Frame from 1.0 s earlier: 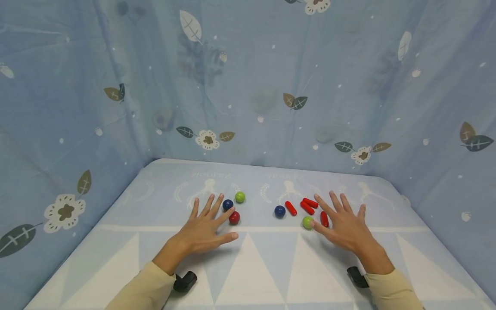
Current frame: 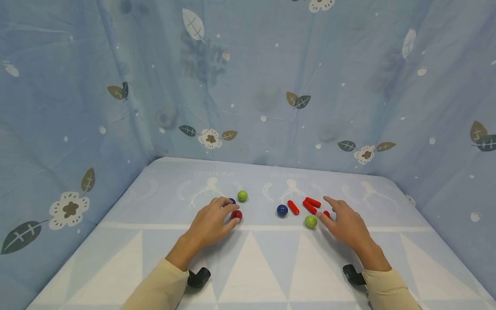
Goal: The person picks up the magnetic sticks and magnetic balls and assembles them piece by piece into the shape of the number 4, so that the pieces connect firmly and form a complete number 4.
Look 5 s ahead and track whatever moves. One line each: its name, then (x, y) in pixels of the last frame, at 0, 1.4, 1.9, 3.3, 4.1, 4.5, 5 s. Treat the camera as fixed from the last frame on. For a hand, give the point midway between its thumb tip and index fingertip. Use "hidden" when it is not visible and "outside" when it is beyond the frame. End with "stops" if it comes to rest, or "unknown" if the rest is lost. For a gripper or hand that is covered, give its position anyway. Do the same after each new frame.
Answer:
red magnetic stick: (327, 214) (327, 215) (328, 217) (325, 215) (322, 209) (316, 210) (299, 211)
left hand: (236, 215) (236, 216) (236, 217) (236, 220) (238, 224) stops
right hand: (319, 207) (323, 219) (324, 219) (322, 217) (319, 209) (313, 209) (296, 211)

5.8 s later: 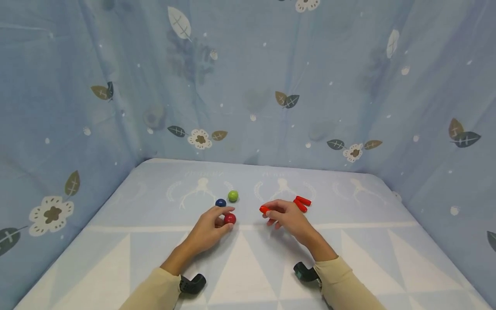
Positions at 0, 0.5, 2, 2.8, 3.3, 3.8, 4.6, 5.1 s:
red magnetic stick: (264, 209) (257, 217) (250, 225) stops
left hand: (231, 219) (233, 220) (236, 223) (236, 225) stops
right hand: (262, 211) (254, 219) (248, 226) (245, 228) (245, 229) (246, 228) (248, 226) (249, 225)

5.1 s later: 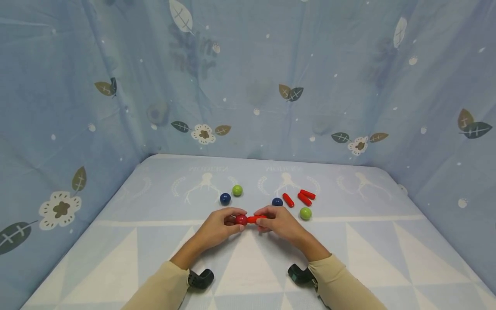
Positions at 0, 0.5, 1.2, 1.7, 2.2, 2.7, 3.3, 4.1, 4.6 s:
right hand: (253, 219) (255, 219) (270, 216) (297, 198) (311, 196) (305, 205) (302, 213) (301, 209) (298, 209)

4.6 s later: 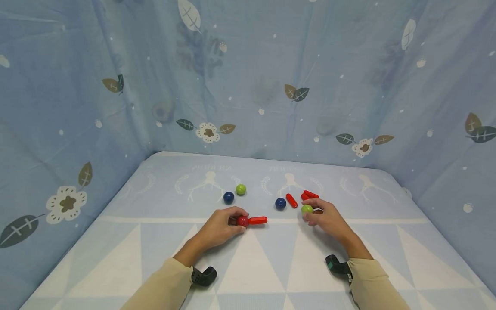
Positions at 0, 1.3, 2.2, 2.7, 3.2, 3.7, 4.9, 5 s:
green magnetic ball: (307, 210) (292, 214) (282, 218) (279, 220) (275, 222) (274, 222) (270, 211) (269, 209)
right hand: (301, 209) (288, 213) (277, 218) (274, 220) (271, 221) (271, 221) (268, 210) (267, 207)

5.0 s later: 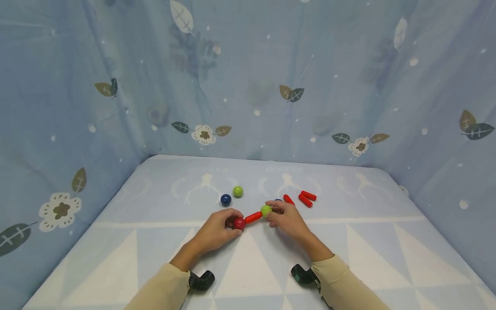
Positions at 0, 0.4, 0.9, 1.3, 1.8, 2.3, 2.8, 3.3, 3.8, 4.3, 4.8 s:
red magnetic stick: (253, 218) (250, 214) (247, 212) stops
green magnetic ball: (267, 211) (261, 206) (253, 202) (251, 202) stops
right hand: (264, 209) (258, 206) (251, 199) (250, 200) (249, 200) (250, 201) (255, 206) (286, 200) (296, 198) (293, 199) (289, 201)

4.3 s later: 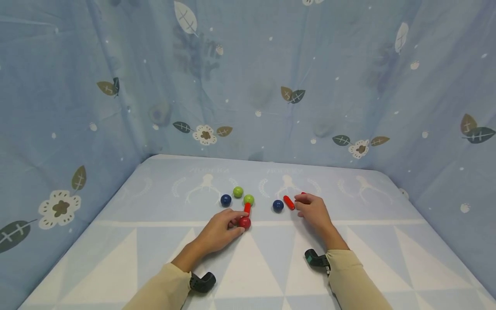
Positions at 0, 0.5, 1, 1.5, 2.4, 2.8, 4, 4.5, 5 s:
red magnetic stick: (289, 202) (288, 201) (287, 200) (287, 201) (287, 202) (294, 197) (294, 202) (287, 207) (273, 217)
right hand: (293, 201) (289, 203) (290, 203) (290, 204) (290, 206) (295, 200) (291, 201) (284, 210) (272, 219)

